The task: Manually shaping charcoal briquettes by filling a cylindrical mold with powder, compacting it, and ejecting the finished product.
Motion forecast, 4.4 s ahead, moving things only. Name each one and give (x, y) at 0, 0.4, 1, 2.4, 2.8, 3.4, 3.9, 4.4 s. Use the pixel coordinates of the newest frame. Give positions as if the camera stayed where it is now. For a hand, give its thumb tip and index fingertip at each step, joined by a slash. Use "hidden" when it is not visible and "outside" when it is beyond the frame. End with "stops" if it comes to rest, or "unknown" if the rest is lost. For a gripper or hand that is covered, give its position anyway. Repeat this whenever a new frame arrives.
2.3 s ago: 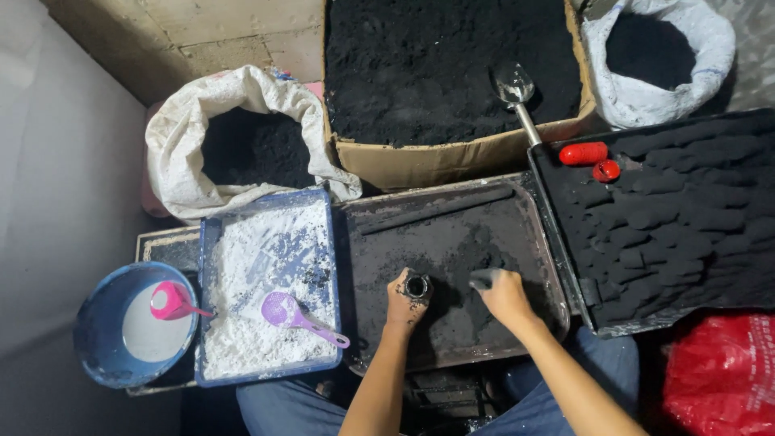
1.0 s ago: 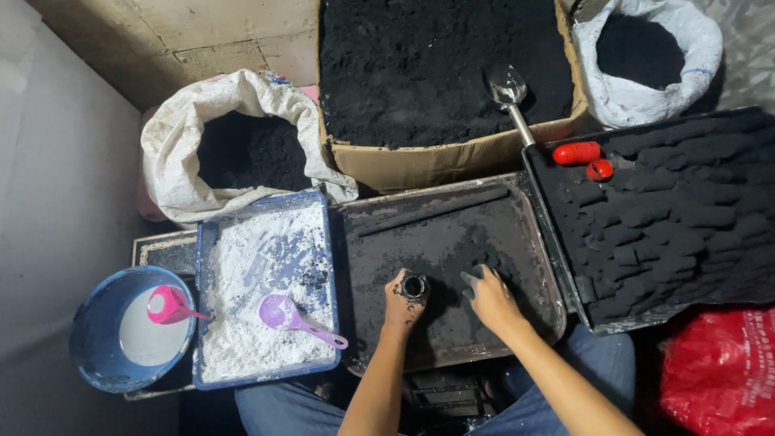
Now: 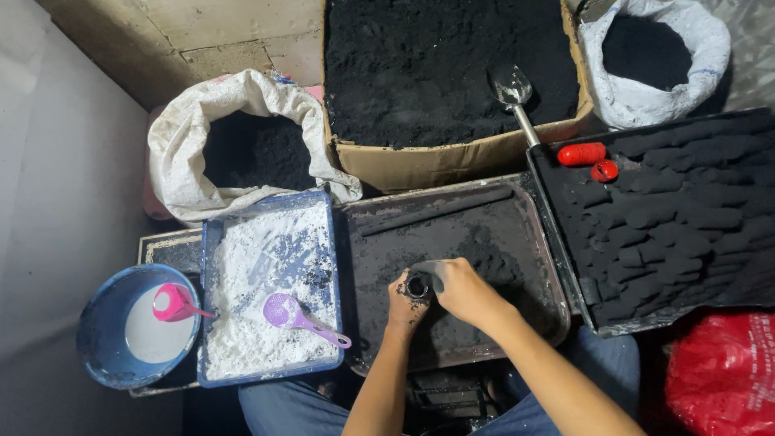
dark tamping rod: (437, 212) (437, 212) (437, 212) (437, 212) (442, 212) (519, 249) (487, 239) (432, 268)
right hand: (434, 286)/(427, 279) (452, 281)/(453, 263) (431, 279)/(432, 271) (428, 234)/(419, 215) (440, 221)/(441, 196) (492, 231)/(501, 263) (456, 230)/(464, 251) (399, 270)/(430, 289)

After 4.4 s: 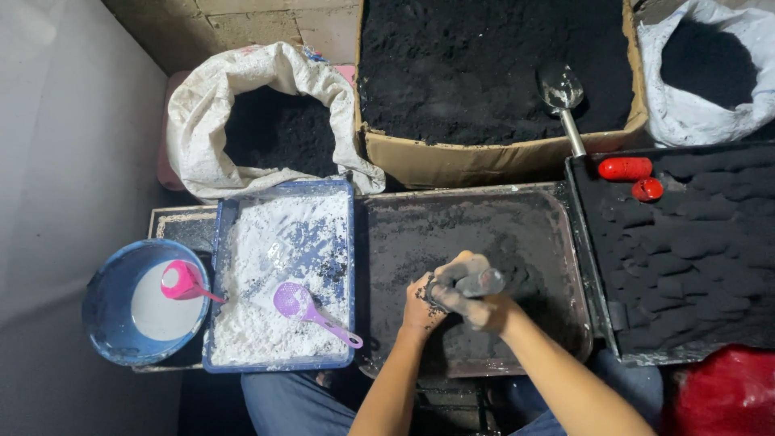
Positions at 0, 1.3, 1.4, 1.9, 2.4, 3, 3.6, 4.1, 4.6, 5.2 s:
dark tamping rod: (467, 287) (494, 296) (501, 289) (506, 283) (485, 303) (484, 306) (476, 308) (537, 304) (649, 310) (553, 323)
left hand: (456, 288)/(445, 291) (456, 302)/(460, 274) (458, 302)/(458, 267) (461, 297)/(457, 266) (462, 292)/(456, 266) (459, 286)/(450, 265) (455, 296)/(442, 274) (454, 291)/(443, 277) (455, 285)/(445, 286) (455, 291)/(446, 287)
right hand: (431, 285)/(463, 309) (455, 302)/(461, 322) (476, 305)/(475, 316) (475, 272)/(485, 314) (446, 297)/(472, 334) (430, 323)/(476, 340) (437, 299)/(457, 331) (506, 283)/(530, 332) (641, 288)/(656, 367) (548, 323)/(561, 369)

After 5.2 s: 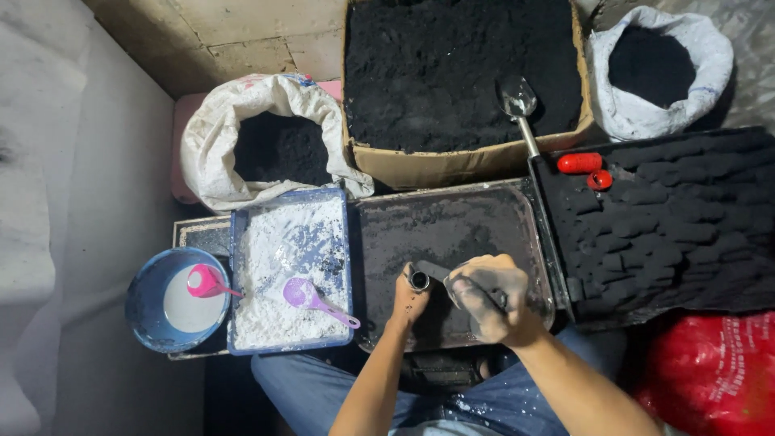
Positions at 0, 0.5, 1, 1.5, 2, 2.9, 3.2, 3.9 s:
dark tamping rod: (466, 286) (478, 295) (440, 273) (432, 274) (448, 268) (447, 262) (428, 259) (445, 272)
left hand: (433, 277)/(425, 274) (427, 280)/(425, 277) (432, 280)/(423, 279) (427, 275)/(423, 276) (433, 276)/(423, 276) (432, 278)/(422, 271) (438, 275)/(410, 259) (437, 274)/(425, 277)
right hand: (459, 285)/(474, 315) (483, 296)/(509, 318) (426, 268)/(439, 286) (415, 256)/(423, 289) (423, 270)/(446, 286) (429, 273)/(449, 281) (400, 275)/(422, 281) (421, 275)/(451, 293)

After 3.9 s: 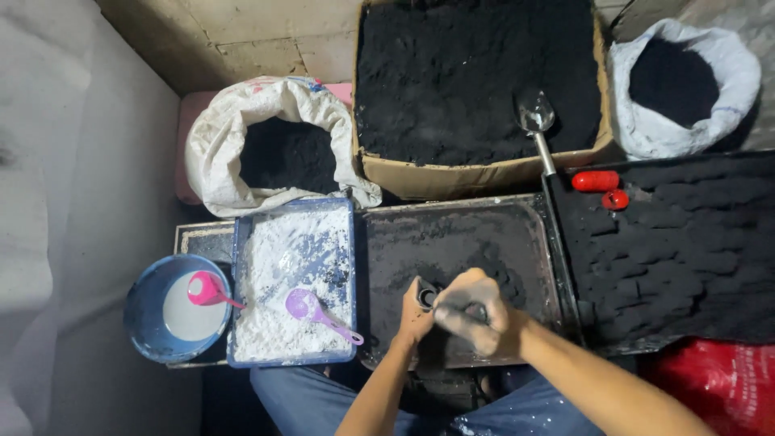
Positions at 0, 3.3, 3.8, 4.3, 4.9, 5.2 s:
dark tamping rod: (461, 309) (457, 320) (469, 316) (461, 332) (448, 327) (489, 329)
right hand: (436, 312)/(468, 332) (417, 302)/(451, 327) (416, 340)/(457, 347) (424, 331)/(447, 343) (434, 305)/(449, 325) (470, 326)/(467, 323)

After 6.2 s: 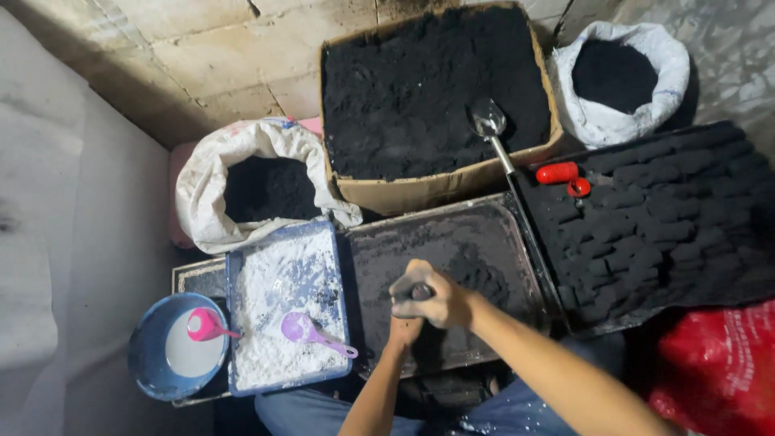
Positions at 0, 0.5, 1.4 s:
dark tamping rod: (419, 293) (423, 301) (422, 317)
right hand: (395, 306)/(399, 293) (397, 299)/(414, 318) (394, 310)/(411, 327)

